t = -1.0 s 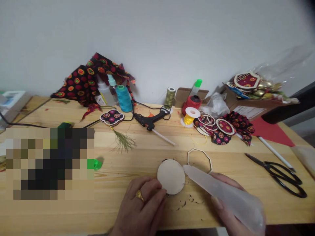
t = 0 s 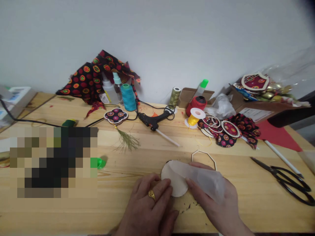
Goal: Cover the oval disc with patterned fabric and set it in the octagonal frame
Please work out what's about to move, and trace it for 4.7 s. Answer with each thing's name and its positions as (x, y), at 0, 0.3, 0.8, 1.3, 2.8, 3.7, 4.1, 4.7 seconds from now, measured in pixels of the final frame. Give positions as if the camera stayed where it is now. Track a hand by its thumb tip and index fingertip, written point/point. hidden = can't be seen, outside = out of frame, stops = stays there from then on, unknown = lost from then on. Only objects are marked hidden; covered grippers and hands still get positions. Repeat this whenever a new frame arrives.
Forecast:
translucent glue bottle: (201, 178) (202, 177) (201, 176) (205, 173) (211, 158) (238, 167) (224, 175) (220, 175)
right hand: (188, 178)/(190, 168) (190, 176)/(192, 166) (189, 174)/(191, 166) (193, 172)/(194, 165) (217, 156)/(216, 161) (248, 163)/(245, 180) (225, 171)/(222, 181) (216, 173)/(214, 183)

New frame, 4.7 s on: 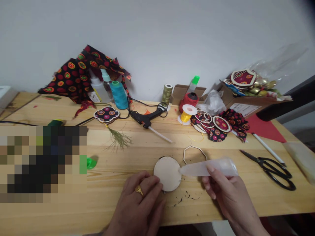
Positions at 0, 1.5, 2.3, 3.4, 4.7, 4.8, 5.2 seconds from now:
translucent glue bottle: (209, 168) (197, 154) (188, 154) (183, 169) (188, 177) (194, 178) (208, 181)
left hand: (156, 198)/(165, 187) (155, 199)/(164, 191) (152, 193)/(151, 175) (150, 189)/(151, 177) stops
right hand: (205, 167)/(205, 176) (195, 151)/(193, 158) (186, 151)/(186, 159) (177, 167)/(180, 180) (182, 177)/(184, 188) (186, 179)/(189, 191) (201, 180)/(204, 193)

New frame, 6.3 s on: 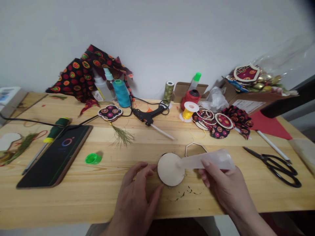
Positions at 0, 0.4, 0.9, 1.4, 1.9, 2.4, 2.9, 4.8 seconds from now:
translucent glue bottle: (207, 161) (204, 163) (218, 176) (200, 184) (200, 183) (211, 183) (200, 180) (180, 90)
right hand: (202, 160)/(201, 168) (197, 163)/(200, 174) (208, 176)/(215, 189) (189, 186)/(194, 195) (189, 184)/(190, 185) (201, 187)/(210, 200) (188, 180)/(191, 185) (176, 90)/(176, 89)

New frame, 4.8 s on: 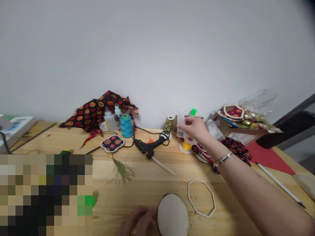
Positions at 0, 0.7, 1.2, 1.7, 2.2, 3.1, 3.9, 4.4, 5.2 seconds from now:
translucent glue bottle: (181, 125) (177, 131) (182, 132) stops
octagonal wooden frame: (201, 198) (201, 198) (201, 198) (201, 198) (203, 197) (201, 199) outside outside outside
right hand: (177, 125)/(177, 123) (177, 132)/(179, 129) (183, 130)/(186, 129) (210, 198)/(210, 186) (203, 210)/(208, 184) (197, 209)/(202, 182) (225, 223)/(189, 218) (217, 213)/(189, 224) (210, 224)/outside

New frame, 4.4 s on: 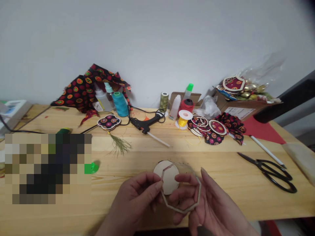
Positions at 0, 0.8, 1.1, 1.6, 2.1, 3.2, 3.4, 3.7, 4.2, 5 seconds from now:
octagonal wooden frame: (181, 189) (180, 197) (177, 194) (170, 184) (168, 183) (167, 178) stops
left hand: (164, 181)/(164, 186) (145, 208)/(164, 201) (147, 196)/(157, 187) (154, 181)/(155, 179) (153, 174)/(156, 171) (151, 180)/(152, 184) (151, 180)/(152, 182) (151, 179)/(151, 182) (152, 179)/(152, 182) (160, 195)/(153, 155)
right hand: (200, 170)/(176, 179) (193, 177)/(191, 198) (191, 181)/(191, 199) (181, 175)/(181, 180) (179, 170)/(176, 174) (180, 170)/(173, 168) (180, 170)/(173, 168) (180, 170)/(173, 169) (180, 170)/(172, 169) (177, 187)/(178, 161)

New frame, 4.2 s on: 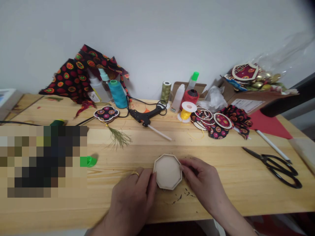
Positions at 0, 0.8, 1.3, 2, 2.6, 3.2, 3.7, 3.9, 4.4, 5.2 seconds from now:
left hand: (153, 174)/(152, 176) (161, 189)/(154, 149) (161, 189)/(155, 146) (162, 187)/(157, 149) (162, 185)/(158, 148) (162, 186)/(158, 149) (163, 184)/(159, 149) (163, 185)/(159, 149) (153, 171)/(156, 148) (161, 186)/(158, 151)
right hand: (182, 165)/(174, 164) (178, 182)/(180, 155) (176, 186)/(179, 151) (177, 183)/(177, 153) (177, 183)/(176, 154) (176, 183)/(176, 155) (177, 182)/(176, 154) (176, 182)/(176, 155) (176, 185)/(177, 154) (171, 187)/(172, 154)

